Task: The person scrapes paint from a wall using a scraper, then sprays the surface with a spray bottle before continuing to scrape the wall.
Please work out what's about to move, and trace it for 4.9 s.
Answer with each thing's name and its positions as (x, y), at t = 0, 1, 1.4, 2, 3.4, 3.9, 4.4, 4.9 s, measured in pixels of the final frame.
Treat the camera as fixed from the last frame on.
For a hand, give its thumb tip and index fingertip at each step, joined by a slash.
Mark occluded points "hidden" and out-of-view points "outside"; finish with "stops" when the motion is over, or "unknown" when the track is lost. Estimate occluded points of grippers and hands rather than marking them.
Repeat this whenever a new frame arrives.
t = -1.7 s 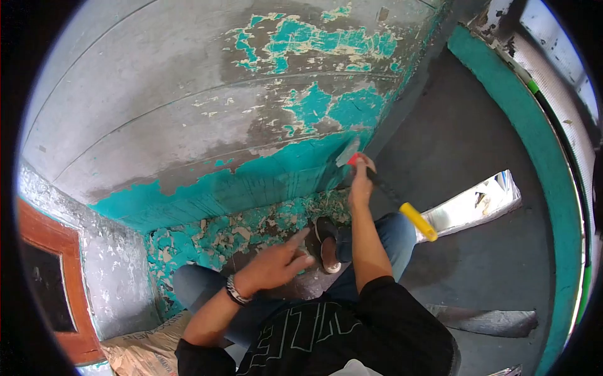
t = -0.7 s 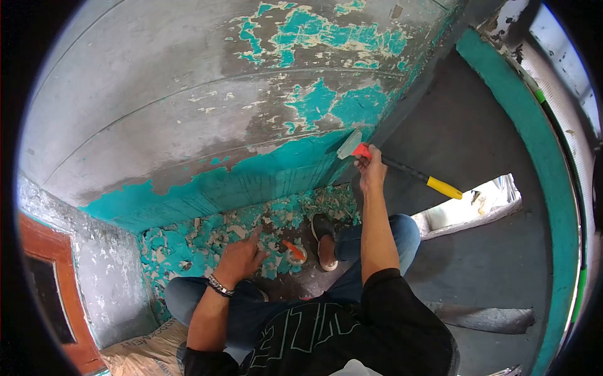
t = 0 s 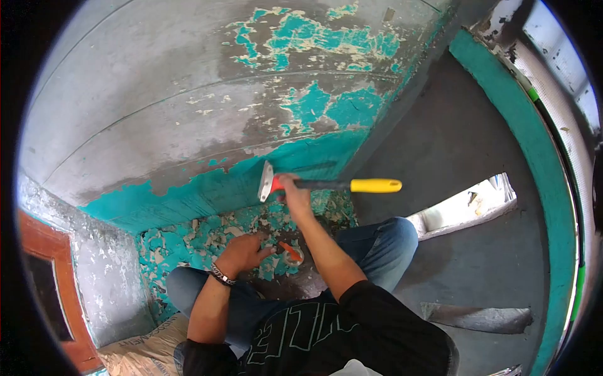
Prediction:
long paint scraper with red head and black-and-yellow handle: (328, 185) (251, 205) (234, 197) (268, 168) (264, 175) (276, 189) (273, 178) (311, 170)
left hand: (269, 248)/(261, 228) (237, 247)/(229, 220) (213, 237)/(203, 220) (255, 190)/(245, 174) (247, 196)/(233, 192) (263, 222)/(252, 216) (263, 206)/(249, 204) (302, 190)/(289, 181)
right hand: (285, 174)/(281, 175) (267, 172)/(257, 179) (258, 161)/(247, 172) (278, 152)/(268, 159) (281, 152)/(269, 159) (293, 161)/(282, 172) (284, 152)/(274, 163) (321, 152)/(311, 154)

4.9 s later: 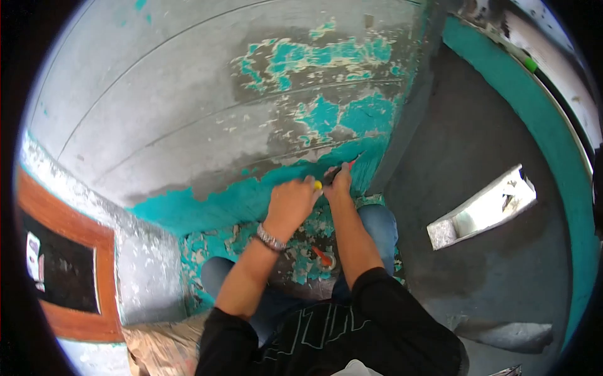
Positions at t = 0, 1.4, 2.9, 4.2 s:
long paint scraper with red head and black-and-yellow handle: (331, 176) (306, 178) (311, 193) (325, 190)
left hand: (315, 193)/(304, 185) (283, 192)/(274, 187) (291, 217)/(283, 211) (306, 217)/(302, 205)
right hand: (344, 160)/(334, 163) (331, 159)/(319, 165) (342, 167)/(329, 170) (357, 159)/(344, 162)

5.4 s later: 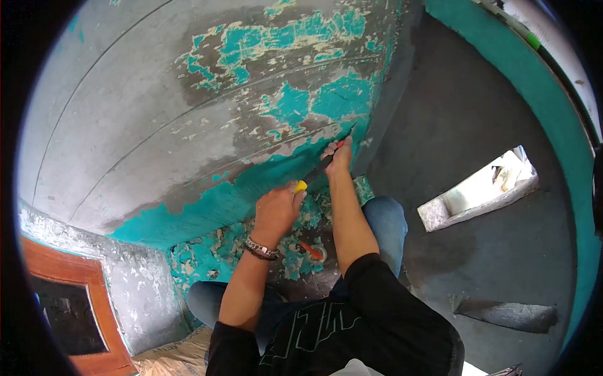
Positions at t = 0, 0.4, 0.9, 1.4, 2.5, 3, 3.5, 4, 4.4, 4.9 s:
long paint scraper with red head and black-and-yellow handle: (319, 168) (309, 186) (312, 181) (308, 171) (310, 177) (310, 185) (304, 175) (330, 174) (325, 164) (324, 174)
left hand: (298, 197)/(292, 184) (294, 220)/(287, 207) (296, 213)/(288, 201) (291, 200)/(282, 191) (293, 209)/(286, 196) (296, 222)/(290, 209) (288, 207)/(281, 195) (318, 209)/(311, 198) (309, 194)/(303, 181) (312, 207)/(304, 196)
right hand: (349, 136)/(334, 141) (334, 142)/(320, 151) (339, 138)/(324, 147) (340, 136)/(324, 141) (340, 133)/(325, 142) (335, 137)/(323, 147) (335, 127)/(320, 137) (352, 127)/(339, 137) (354, 123)/(340, 130) (349, 130)/(334, 140)

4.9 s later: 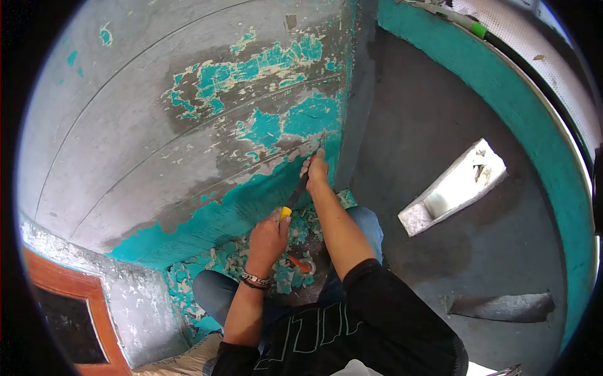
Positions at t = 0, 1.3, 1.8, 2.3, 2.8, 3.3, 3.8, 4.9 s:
long paint scraper with red head and black-and-yellow handle: (300, 189) (288, 194) (290, 197) (290, 194) (293, 186) (309, 187) (304, 194) (309, 200)
left hand: (288, 219)/(281, 210) (274, 224)/(268, 213) (278, 224)/(272, 215) (277, 221)/(270, 212) (277, 211)/(272, 203) (298, 215)/(291, 205) (293, 227)/(286, 215) (295, 231)/(294, 229)
right hand: (322, 147)/(309, 157) (312, 154)/(299, 163) (315, 156)/(302, 165) (315, 154)/(302, 163) (320, 151)/(306, 160) (331, 148)/(319, 159) (323, 152)/(313, 161) (323, 158)/(320, 159)

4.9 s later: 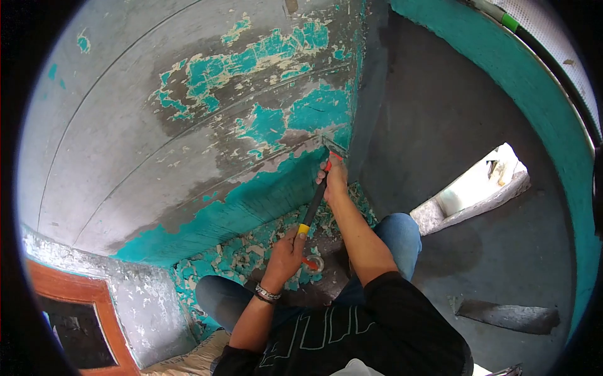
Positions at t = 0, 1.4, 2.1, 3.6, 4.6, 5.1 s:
long paint scraper with red head and black-and-yellow handle: (317, 199) (332, 193) (332, 199) (327, 197) (335, 198) (338, 196)
left hand: (302, 234)/(301, 230) (315, 218)/(319, 225) (313, 235)/(314, 233) (312, 234)/(311, 227) (324, 235)/(322, 232) (328, 235)/(326, 232)
right hand: (332, 153)/(328, 154) (351, 146)/(349, 151) (346, 151)/(345, 156) (340, 152)/(339, 158) (345, 150)/(344, 156) (346, 148)/(346, 155)

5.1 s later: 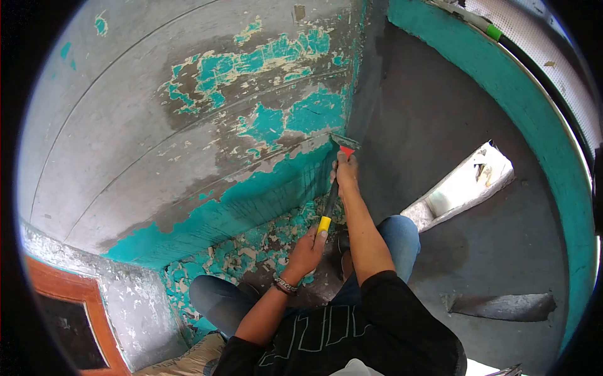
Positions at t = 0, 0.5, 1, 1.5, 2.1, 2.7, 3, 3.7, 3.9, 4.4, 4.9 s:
long paint scraper with red head and black-and-yellow handle: (333, 196) (335, 192) (333, 192) (331, 189) (319, 190) (252, 248) (226, 245) (350, 177) (371, 180) (364, 171) (356, 177)
left hand: (324, 232)/(321, 230) (328, 229)/(325, 225) (318, 231)/(315, 229) (316, 225)/(313, 222) (295, 222)/(293, 219) (266, 281)/(262, 278) (244, 279)/(238, 276) (145, 333)/(135, 318) (111, 369)/(106, 359) (133, 371)/(134, 363) (113, 316)/(107, 311)
right hand: (340, 150)/(340, 156) (342, 149)/(337, 156) (347, 150)/(344, 153) (349, 147)/(348, 151) (337, 150)/(338, 155) (232, 207)/(235, 211) (219, 206)/(215, 200) (315, 171)/(311, 169) (341, 162)/(338, 159) (335, 152)/(331, 150) (327, 154)/(323, 152)

